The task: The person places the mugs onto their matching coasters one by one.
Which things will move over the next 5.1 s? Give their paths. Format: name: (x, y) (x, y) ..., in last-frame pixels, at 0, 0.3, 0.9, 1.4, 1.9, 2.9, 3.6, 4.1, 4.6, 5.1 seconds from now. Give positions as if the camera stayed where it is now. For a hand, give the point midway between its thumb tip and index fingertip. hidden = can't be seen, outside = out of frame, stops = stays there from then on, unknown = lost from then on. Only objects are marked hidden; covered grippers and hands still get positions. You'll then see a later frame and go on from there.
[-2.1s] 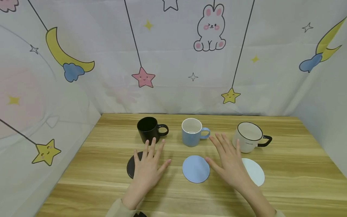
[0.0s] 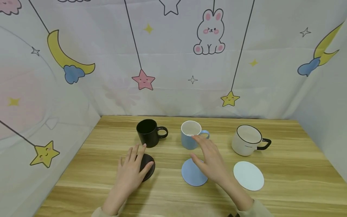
left hand: (147, 152) (144, 153) (140, 156) (137, 158) (136, 161) (133, 165) unknown
right hand: (188, 145) (185, 143) (180, 142) (177, 140) (173, 138) (164, 133) (161, 130) (158, 128) stops

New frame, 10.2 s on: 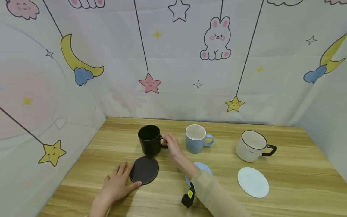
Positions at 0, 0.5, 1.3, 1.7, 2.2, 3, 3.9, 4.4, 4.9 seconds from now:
black mug: (150, 140) (148, 142) (145, 146) (142, 150) (142, 155) (142, 159) stops
right hand: (162, 138) (160, 140) (159, 144) (157, 147) (156, 150) (156, 154) (156, 155) stops

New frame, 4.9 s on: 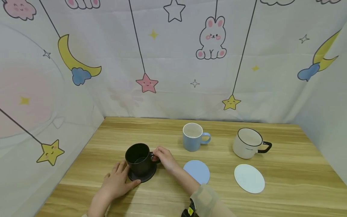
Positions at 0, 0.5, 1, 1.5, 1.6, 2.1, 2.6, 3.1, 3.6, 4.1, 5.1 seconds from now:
left hand: (135, 170) (134, 171) (135, 174) (138, 180) (138, 181) (145, 179) (153, 177) (162, 173) (172, 170) (178, 167) (185, 168)
right hand: (151, 153) (151, 150) (156, 150) (161, 151) (162, 151) (168, 154) (175, 149) (184, 143) (193, 138) (203, 133) (201, 129)

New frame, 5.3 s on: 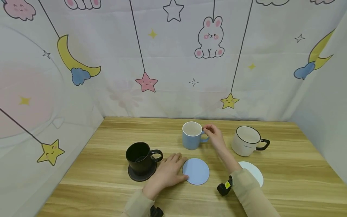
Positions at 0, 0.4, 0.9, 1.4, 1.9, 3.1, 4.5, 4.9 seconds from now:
blue mug with white interior: (192, 136) (192, 136) (192, 136) (192, 136) (192, 136) (193, 137) (195, 142) (196, 145)
right hand: (200, 128) (199, 129) (199, 132) (201, 133) (200, 132) (201, 134) (205, 139) (207, 142)

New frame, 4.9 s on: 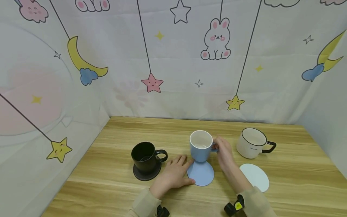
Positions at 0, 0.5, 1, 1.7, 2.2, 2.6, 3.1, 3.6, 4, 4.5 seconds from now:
blue mug with white interior: (201, 146) (203, 151) (204, 154) (205, 160) (203, 162) stops
right hand: (212, 143) (214, 148) (215, 150) (216, 155) (214, 157) (214, 158) (214, 158) (214, 158) (212, 156) (212, 155)

